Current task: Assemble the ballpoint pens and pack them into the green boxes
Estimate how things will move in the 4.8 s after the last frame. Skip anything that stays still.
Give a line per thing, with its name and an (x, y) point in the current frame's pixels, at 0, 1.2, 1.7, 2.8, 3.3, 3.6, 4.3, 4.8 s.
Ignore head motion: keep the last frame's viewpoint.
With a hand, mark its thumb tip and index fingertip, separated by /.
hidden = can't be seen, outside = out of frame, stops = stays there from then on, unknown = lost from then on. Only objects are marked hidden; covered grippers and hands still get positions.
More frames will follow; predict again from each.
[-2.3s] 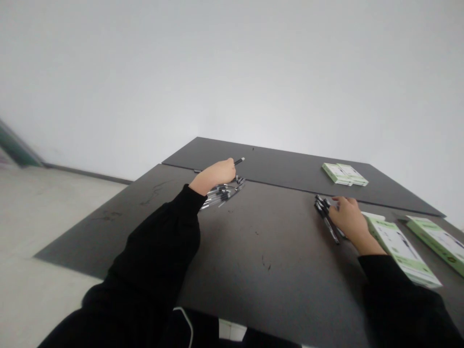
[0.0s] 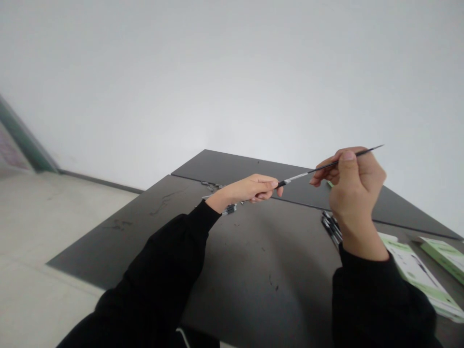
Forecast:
clear pen barrel with black grip: (265, 190) (245, 173) (246, 173) (259, 188) (269, 200) (267, 200) (266, 197) (266, 194)
small silver pen tip: hidden hidden (242, 203) (287, 192) (301, 183) (294, 186) (287, 188) (288, 187)
left hand: (282, 183)/(281, 197) (252, 165)/(252, 177) (254, 166)/(253, 179) (268, 181)/(266, 194) (280, 195)/(276, 209) (280, 194)/(274, 207) (277, 191)/(273, 205) (276, 193)/(277, 201)
right hand: (344, 151)/(335, 160) (242, 199)/(241, 202) (244, 204)/(243, 206) (288, 187)/(287, 190) (302, 178)/(302, 183) (295, 181)/(294, 183) (288, 183)/(287, 185) (287, 185)/(288, 185)

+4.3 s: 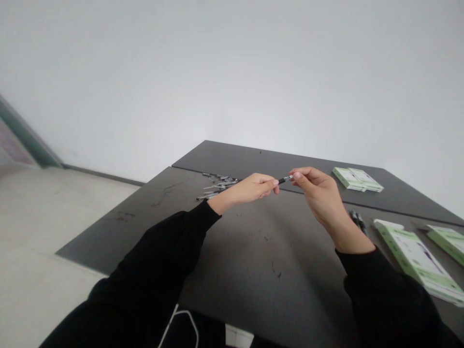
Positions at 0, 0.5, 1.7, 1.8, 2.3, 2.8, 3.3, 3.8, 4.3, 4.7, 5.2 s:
clear pen barrel with black grip: (269, 187) (269, 184) (273, 185) (273, 184) (271, 188) (272, 183) (243, 154) (249, 158) (250, 165) (259, 178) (264, 182)
pen cap with black clip: hidden hidden hidden hidden hidden hidden (252, 188) (250, 189) (254, 198) (306, 175) (298, 178)
left hand: (281, 181)/(276, 195) (280, 183)/(281, 191) (279, 176)/(276, 187) (280, 178)/(274, 183) (279, 173)/(279, 192) (280, 183)/(275, 196) (247, 151)/(250, 159) (253, 157)/(256, 165) (254, 162)/(257, 170) (264, 177)/(265, 185) (270, 182)/(270, 191)
right hand: (293, 172)/(291, 174) (292, 174)/(292, 174) (294, 173)/(293, 174) (294, 172)/(293, 174) (294, 172)/(292, 174) (293, 172)/(295, 175) (262, 190)/(254, 189) (255, 193)/(251, 189) (256, 198)/(255, 200) (308, 175)/(303, 174) (295, 177)/(290, 177)

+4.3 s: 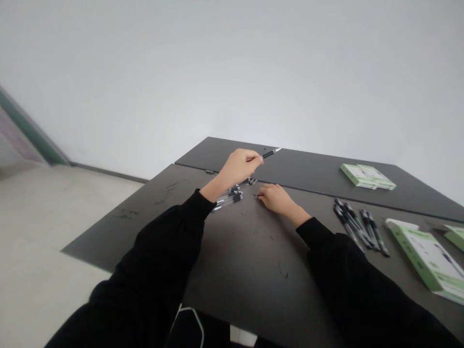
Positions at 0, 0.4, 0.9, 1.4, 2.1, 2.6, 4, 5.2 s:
clear pen barrel with black grip: (256, 161) (265, 175) (270, 180) (279, 186) (296, 214) (307, 220) hidden hidden
pen cap with black clip: (259, 196) (316, 172) (307, 176) (305, 182) hidden hidden hidden hidden
bunch of capped pens: (360, 227) (360, 227) (360, 227) (360, 227) (360, 227) (359, 224) (372, 227) (293, 213)
left hand: (261, 159)/(263, 167) (271, 174)/(272, 183) (277, 180)/(277, 189) (283, 184)/(283, 193) (300, 213)/(303, 214) (320, 217)/(312, 217) (304, 204)/(303, 213) (303, 202)/(300, 209)
right hand: (261, 196)/(260, 198) (318, 172)/(312, 171) (305, 175)/(298, 175) (303, 182)/(296, 180) (335, 204)/(333, 200) (338, 223)/(340, 227) (307, 214)/(302, 219) (366, 218)/(364, 219)

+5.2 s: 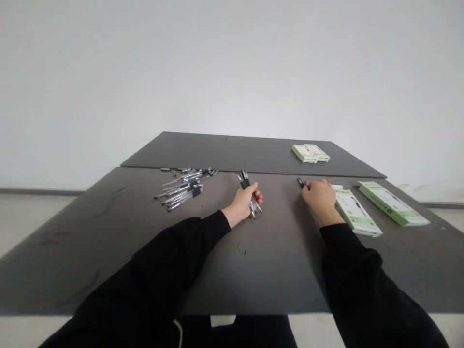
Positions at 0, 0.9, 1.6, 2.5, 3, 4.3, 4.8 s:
bunch of capped pens: (249, 194) (252, 193) (249, 194) (252, 189) (267, 188) hidden hidden
green and white pen box: (354, 211) (354, 211) (354, 211) (354, 211) (354, 211) (353, 210) (316, 211)
left hand: (257, 183)/(254, 190) (260, 181)/(256, 192) (260, 177)/(254, 191) (261, 179)/(259, 187) (267, 195)/(272, 193) (384, 214)/(340, 188) (318, 230)/(302, 202)
right hand: (308, 187)/(308, 188) (309, 185)/(313, 186) (292, 187)/(291, 192) (281, 190)/(279, 193) (254, 188)/(261, 188) unknown

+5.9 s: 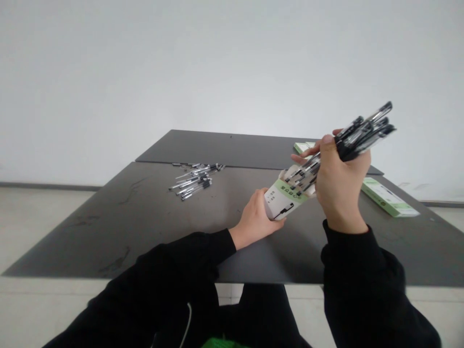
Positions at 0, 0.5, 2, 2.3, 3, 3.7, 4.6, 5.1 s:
bunch of capped pens: (341, 148) (330, 147) hidden hidden hidden hidden hidden hidden
green and white pen box: (287, 195) (284, 195) (295, 205) (336, 206) (323, 200) stops
pile of loose pen parts: (195, 179) (195, 179) (195, 179) (195, 179) (195, 179) (195, 180) (205, 188) (210, 186)
left hand: (283, 219)/(271, 194) (283, 217)/(269, 190) (290, 233)/(291, 190) (282, 231)/(294, 227) (200, 166)/(208, 168) (198, 167)/(202, 163) (212, 173)/(217, 171) (209, 170)/(214, 167)
right hand: (324, 134)/(334, 136) (310, 138)/(326, 133) (280, 205)/(299, 192) (323, 203)/(340, 195) (304, 175)/(306, 172) (201, 170)/(201, 164) (216, 177)/(213, 168) (206, 225)/(203, 221)

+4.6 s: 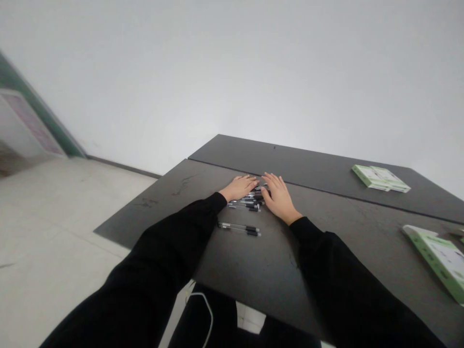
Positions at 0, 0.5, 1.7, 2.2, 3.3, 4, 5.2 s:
pile of loose pen parts: (249, 198) (253, 197) (259, 200) (256, 199) (263, 200) stops
clear pen barrel with black grip: hidden hidden hidden hidden (254, 207) (274, 217) (273, 221)
thin ink refill: hidden hidden hidden hidden (293, 187) (334, 194) (331, 199)
left hand: (256, 184)/(259, 182) (254, 181)/(258, 177) (273, 213)/(273, 207) (250, 185)/(252, 192) (264, 194)/(260, 203) (284, 215)/(293, 227) (283, 218)/(284, 235)
right hand: (262, 190)/(259, 179) (247, 239)/(243, 233) (283, 214)/(274, 214) (275, 194)/(271, 196) (294, 190)/(291, 187) (365, 175)/(343, 192) (351, 180)/(337, 197)

